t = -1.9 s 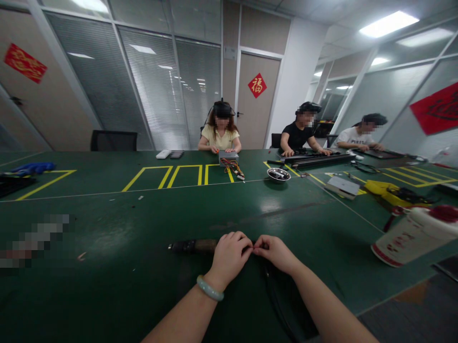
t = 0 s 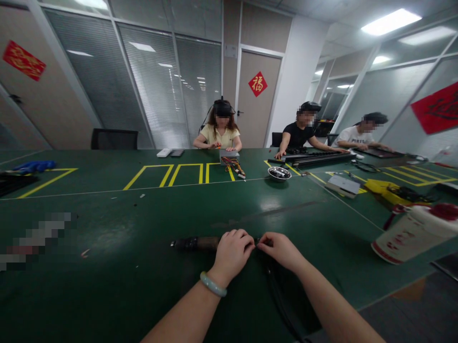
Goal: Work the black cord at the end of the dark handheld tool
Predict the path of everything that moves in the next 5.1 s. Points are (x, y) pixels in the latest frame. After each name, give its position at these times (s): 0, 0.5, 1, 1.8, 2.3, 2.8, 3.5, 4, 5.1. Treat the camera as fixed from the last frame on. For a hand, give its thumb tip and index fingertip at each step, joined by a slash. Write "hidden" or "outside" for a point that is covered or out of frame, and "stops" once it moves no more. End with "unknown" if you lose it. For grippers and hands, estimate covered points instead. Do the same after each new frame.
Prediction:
right hand: (259, 246)/(260, 248) (258, 249)/(258, 251) (316, 208)/(331, 200) (256, 246)/(256, 250) stops

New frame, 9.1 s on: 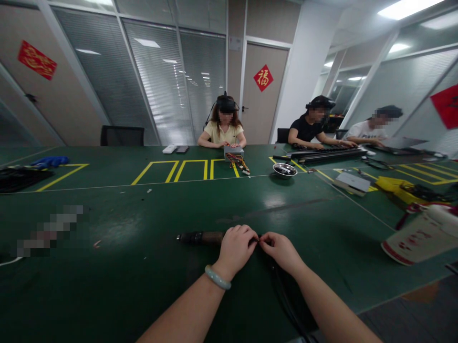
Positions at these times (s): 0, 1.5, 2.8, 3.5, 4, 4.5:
dark corded electric screwdriver: (220, 238) (218, 239) (218, 240) (247, 225) (350, 224) (353, 224)
left hand: (256, 241)/(257, 240) (256, 240)/(256, 241) (252, 242)/(258, 236) (255, 247)/(265, 244) (258, 251)/(266, 249) (258, 253)/(265, 251)
right hand: (263, 243)/(260, 244) (261, 242)/(258, 244) (259, 241)/(259, 243) (282, 224)/(283, 226) (374, 251)/(375, 258) (370, 251)/(370, 251)

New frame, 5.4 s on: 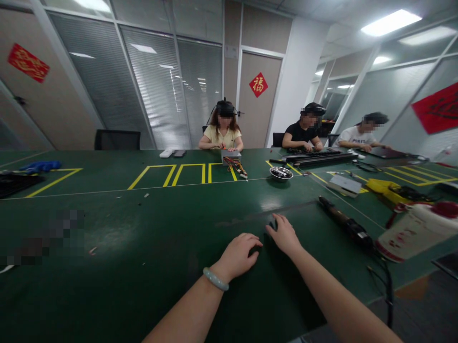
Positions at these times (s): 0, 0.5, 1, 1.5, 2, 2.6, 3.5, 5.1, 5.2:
left hand: (258, 253)/(264, 246) (256, 254)/(261, 237) (257, 254)/(261, 237) (247, 247)/(252, 250) (247, 246)/(250, 250) (248, 246)/(251, 248) (247, 246)/(253, 245) stops
right hand: (268, 225)/(273, 214) (245, 233)/(239, 229) (244, 234)/(239, 230) (245, 235)/(239, 230) (245, 235)/(239, 231) (246, 235)/(239, 230) (248, 235)/(242, 225) unknown

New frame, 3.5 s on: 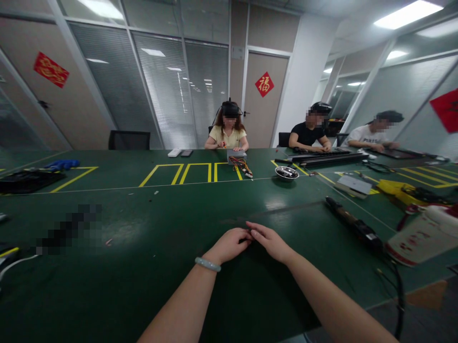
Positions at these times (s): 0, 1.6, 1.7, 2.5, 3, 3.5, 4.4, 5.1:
dark corded electric screwdriver: (351, 222) hidden (347, 219) (248, 242) (237, 240) (232, 241) stops
left hand: (252, 243)/(258, 242) (252, 241)/(257, 239) (252, 241)/(257, 239) (263, 257)/(266, 230) (260, 250)/(259, 229) (258, 245)/(260, 228) stops

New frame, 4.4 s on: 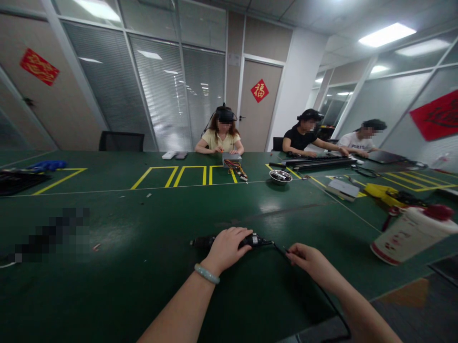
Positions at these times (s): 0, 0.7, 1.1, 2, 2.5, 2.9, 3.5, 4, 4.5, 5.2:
left hand: (252, 248)/(254, 231) (252, 245)/(253, 230) (252, 244)/(253, 229) (259, 248)/(264, 231) (258, 246)/(264, 232) (258, 245)/(263, 234) (262, 244)/(261, 240) stops
right hand: (289, 255)/(289, 259) (263, 237)/(266, 240) (263, 240)/(264, 241) (265, 236)/(265, 236) (269, 239)/(269, 240) (270, 238)/(270, 239) (267, 243)/(266, 244) stops

